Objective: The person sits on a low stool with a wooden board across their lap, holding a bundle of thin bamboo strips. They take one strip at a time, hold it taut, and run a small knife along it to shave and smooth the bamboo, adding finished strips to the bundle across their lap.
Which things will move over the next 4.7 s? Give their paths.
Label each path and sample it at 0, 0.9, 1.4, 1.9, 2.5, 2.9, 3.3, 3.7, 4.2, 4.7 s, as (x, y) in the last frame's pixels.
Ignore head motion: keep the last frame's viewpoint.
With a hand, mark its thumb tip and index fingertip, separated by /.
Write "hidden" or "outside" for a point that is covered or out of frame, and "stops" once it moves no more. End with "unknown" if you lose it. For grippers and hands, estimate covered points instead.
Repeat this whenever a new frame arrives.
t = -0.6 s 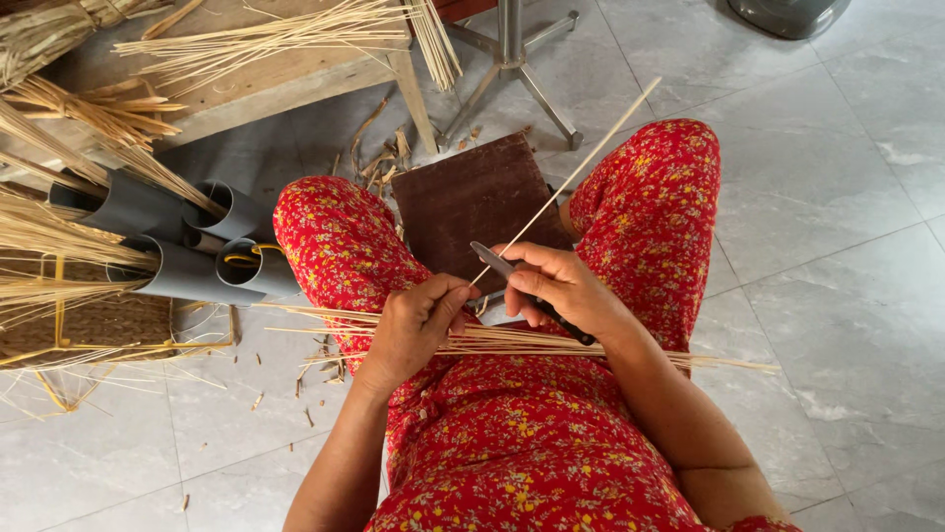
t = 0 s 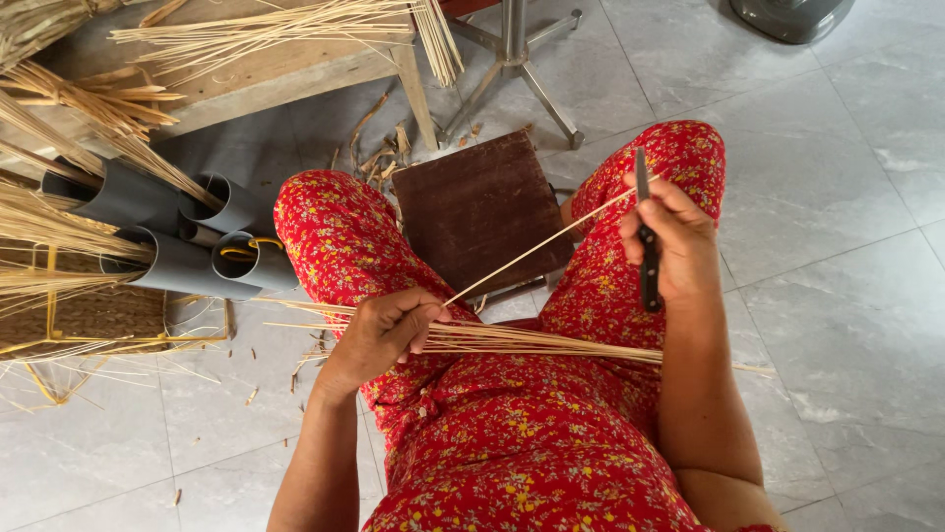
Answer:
small black-handled knife: (647, 232) (594, 257) (630, 255) (517, 297) (630, 234) (613, 260) (547, 271) (646, 235) (533, 297) (592, 253)
single thin bamboo strip: (543, 242) (546, 232) (522, 185) (570, 204) (543, 236) (524, 197) (555, 211) (540, 238) (556, 201) (543, 230)
left hand: (431, 310)/(446, 319) (433, 307)/(446, 318) (424, 287)/(438, 293) (461, 295)/(465, 292) (435, 306)/(440, 307) (430, 290)/(433, 290) (452, 297)/(452, 297) (433, 303)/(436, 301) (458, 294)/(464, 298) (432, 305)/(442, 309)
right hand: (645, 203)/(633, 180) (585, 227)/(567, 207) (621, 225)/(603, 193) (503, 279)/(483, 256) (625, 205)/(619, 175) (605, 232)/(600, 187) (532, 252)/(512, 233) (645, 202)/(635, 177) (523, 280)/(500, 247) (584, 227)/(567, 204)

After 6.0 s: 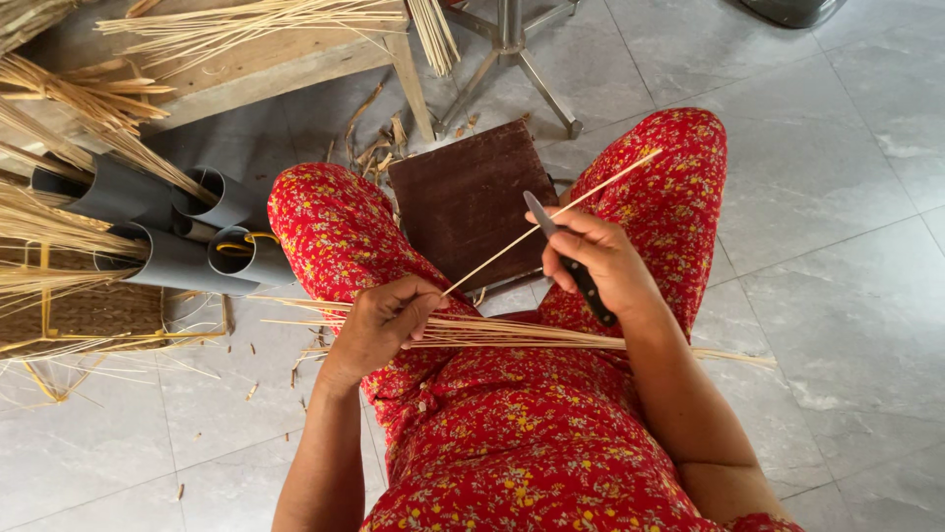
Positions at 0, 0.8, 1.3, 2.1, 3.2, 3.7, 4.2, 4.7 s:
small black-handled knife: (569, 259) (613, 252) (611, 239) (550, 270) (559, 262) (632, 227) (567, 258) (627, 228)
single thin bamboo strip: (548, 220) (528, 207) (537, 231) (556, 216) (545, 222) (522, 242) (543, 223) (518, 243)
left hand: (434, 300)/(443, 305) (423, 293)/(433, 298) (419, 303)/(430, 308) (433, 297)/(442, 301) (424, 300)/(434, 301) (411, 306)/(421, 307) (425, 300)/(434, 302) (406, 308)/(417, 307)
right hand: (553, 236)/(531, 219) (606, 223)/(588, 190) (603, 212)/(585, 191) (535, 249)/(511, 228) (549, 240)/(528, 217) (628, 198)/(614, 178) (556, 236)/(534, 214) (623, 202)/(608, 179)

